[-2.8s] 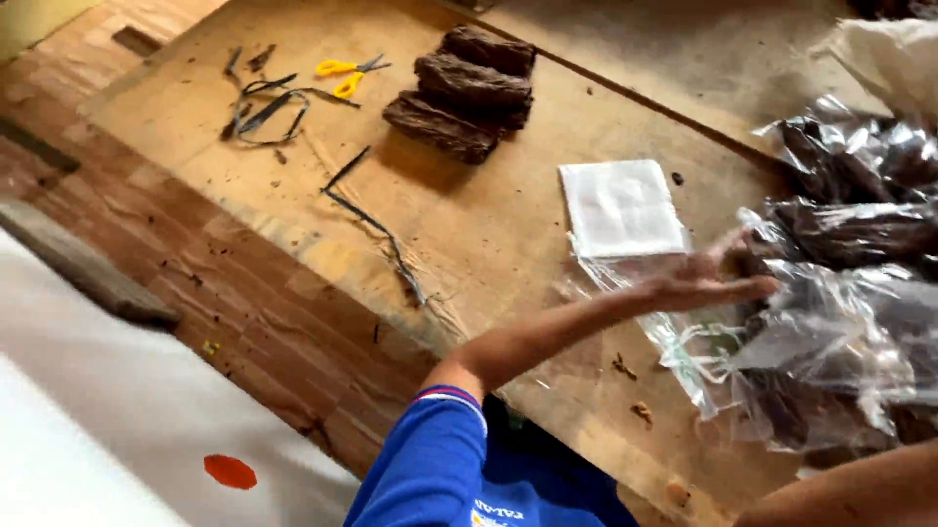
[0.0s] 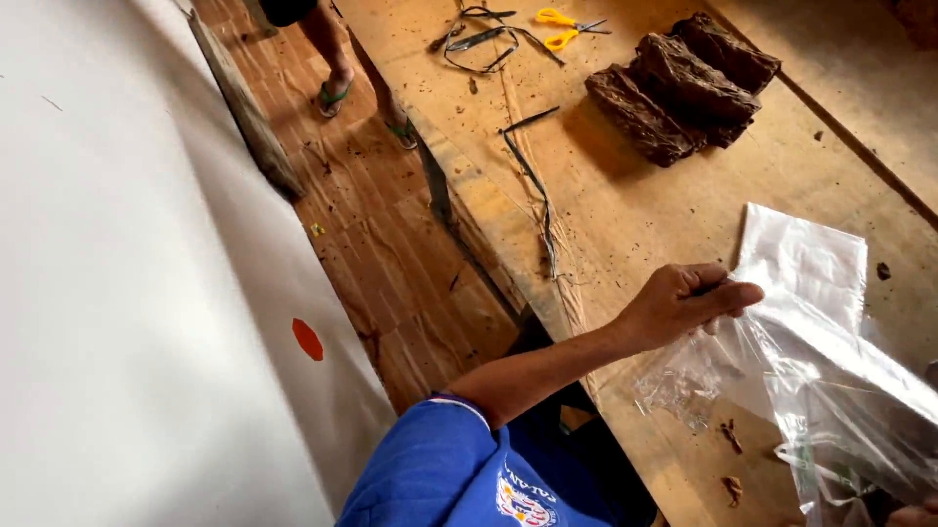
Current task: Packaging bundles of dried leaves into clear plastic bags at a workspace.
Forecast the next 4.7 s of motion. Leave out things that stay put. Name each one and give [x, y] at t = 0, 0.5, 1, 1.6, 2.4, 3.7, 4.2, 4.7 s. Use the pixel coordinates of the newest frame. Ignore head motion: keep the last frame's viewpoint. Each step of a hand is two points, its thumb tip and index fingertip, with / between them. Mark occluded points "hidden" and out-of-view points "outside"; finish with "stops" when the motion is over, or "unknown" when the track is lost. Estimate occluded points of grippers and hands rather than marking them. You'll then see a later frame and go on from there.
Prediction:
clear plastic bag: [828, 366] [847, 401] [797, 462] [783, 434] [782, 453] [775, 457] [748, 402] [742, 349]
left hand: [750, 286]/[737, 310] [763, 329]/[745, 330] [780, 442]/[797, 438] [771, 441]/[777, 432] [800, 461]/[793, 440] [781, 411]/[788, 403] [757, 330]/[768, 322] [695, 248]/[706, 242]

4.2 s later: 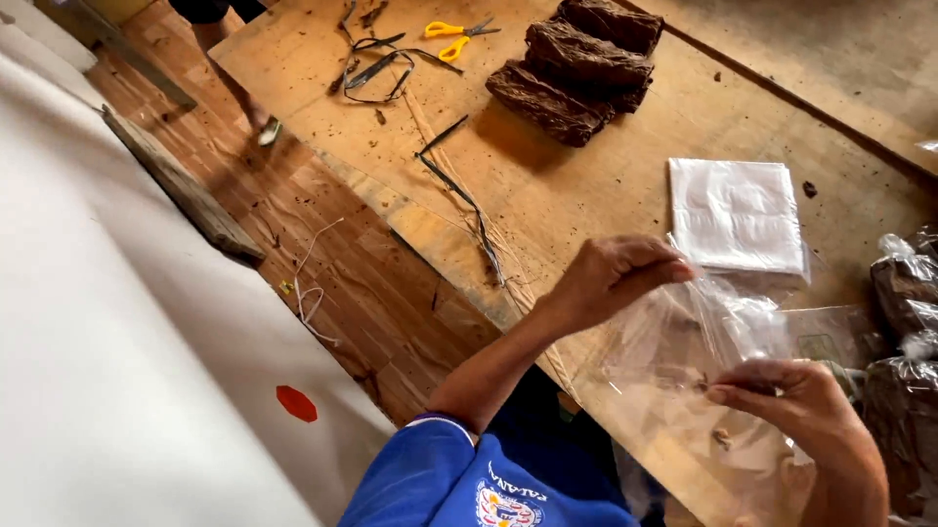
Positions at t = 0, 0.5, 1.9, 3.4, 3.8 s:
clear plastic bag: [703, 344] [674, 299] [636, 298] [675, 317] [675, 315]
left hand: [681, 277]/[691, 266] [605, 215]/[616, 206] [564, 217]/[570, 216] [601, 232]/[611, 230] [602, 233]/[611, 230]
right hand: [714, 401]/[711, 384] [714, 396]/[718, 378] outside unknown

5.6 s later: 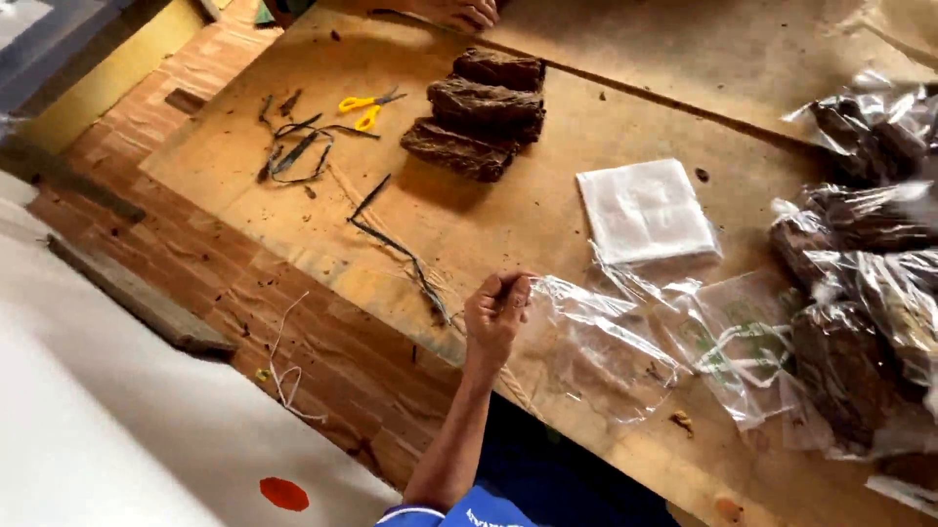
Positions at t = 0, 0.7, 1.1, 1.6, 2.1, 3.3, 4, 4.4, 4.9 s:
clear plastic bag: [604, 344] [621, 328] [609, 326] [707, 372] [700, 356] [658, 356] [621, 324] [600, 319] [598, 316]
left hand: [523, 281]/[534, 276] [545, 275]/[551, 276] [518, 280]/[523, 279] [679, 364]/[682, 352] [664, 309]/[658, 294] [634, 307]/[634, 302] [532, 275]/[532, 268] [512, 276]/[510, 274] [512, 274]/[512, 284]

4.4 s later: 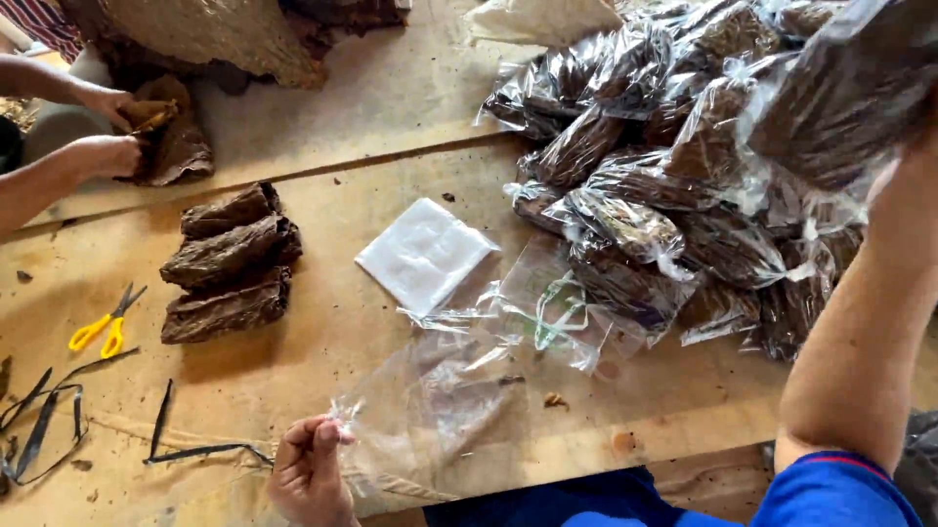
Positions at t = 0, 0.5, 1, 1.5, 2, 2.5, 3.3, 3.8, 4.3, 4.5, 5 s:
clear plastic bag: [432, 398] [427, 398] [434, 397] [431, 384] [387, 398] [418, 377] [429, 380] [452, 372] [441, 369] [470, 334] [516, 323]
bagged leaf bundle: [843, 95] [799, 97] [777, 139] [775, 150] hidden hidden hidden hidden hidden hidden hidden
left hand: [327, 427]/[326, 424] [319, 431]/[332, 435] [340, 421]/[337, 409] [335, 385]/[354, 404] [384, 382]/[368, 388] [466, 404]/[452, 405] [426, 418]/[415, 433] [468, 417]/[461, 403] [522, 421]/[521, 412] [522, 422]/[515, 412] [598, 462]/[592, 448]
right hand: [928, 71]/[892, 41] [901, 52]/[868, 11] [820, 121]/[840, 103] [753, 172]/[798, 139] unknown

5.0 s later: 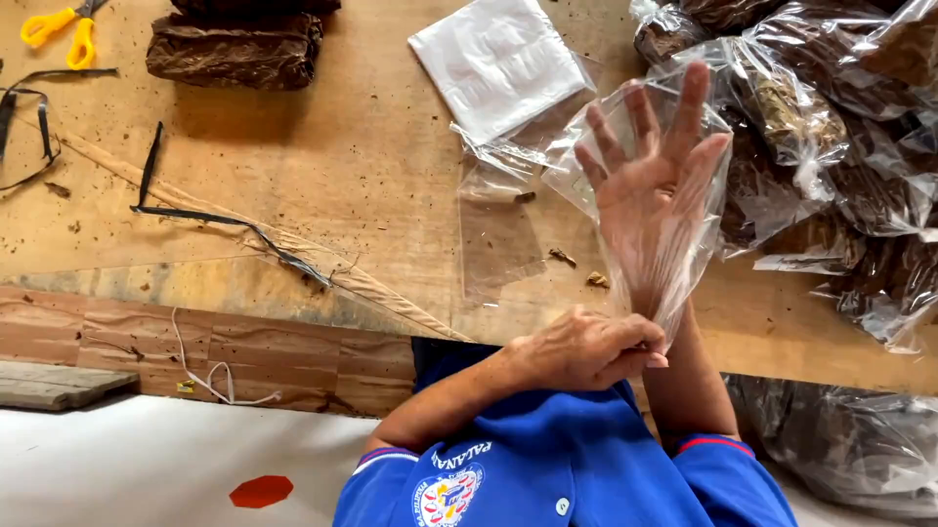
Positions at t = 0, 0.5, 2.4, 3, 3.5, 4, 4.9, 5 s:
clear plastic bag: [645, 183] [614, 251] [769, 256] [635, 160] [676, 187] [676, 187] [643, 168] [633, 152]
rolled bundle of dried leaves: [233, 53] [233, 53] [234, 54] [332, 97] [482, 177] [451, 283] [480, 259] [481, 256]
left hand: [657, 358]/[652, 342] [558, 194]/[528, 144] [247, 39]/[256, 17] [278, 91]/[283, 58] [444, 183]/[455, 136] [443, 296]/[463, 253] [509, 230]/[517, 193] [515, 230]/[518, 200]
right hand: [736, 146]/[706, 66] [673, 224]/[612, 161] [811, 268]/[835, 292] [568, 137]/[566, 120] [526, 147]/[550, 118] [462, 249]/[468, 201] [542, 151]/[549, 150] [532, 164]/[540, 161]

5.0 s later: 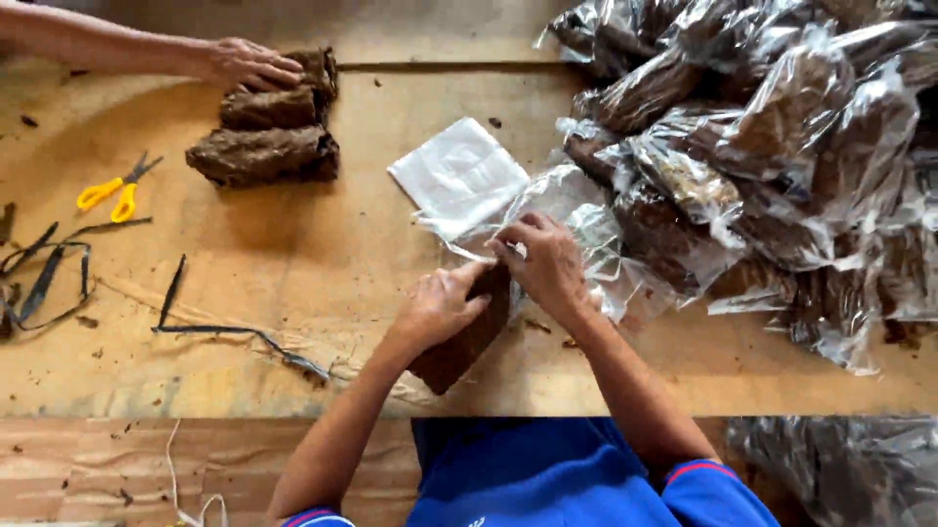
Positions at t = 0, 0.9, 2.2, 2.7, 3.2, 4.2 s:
clear plastic bag: [545, 220] [513, 198] [576, 228] [582, 264] [582, 278] [715, 317]
rolled bundle of dried leaves: [463, 325] [481, 305] [509, 296] [529, 290] [542, 294] [610, 317]
left hand: [488, 298]/[488, 275] [492, 273]/[494, 254] [460, 309]/[488, 264] unknown
right hand: [493, 244]/[499, 241] [494, 281]/[498, 256] [536, 370]/[547, 307] [513, 327]/[528, 289] [493, 376]/[495, 370] [602, 333]/[584, 310]

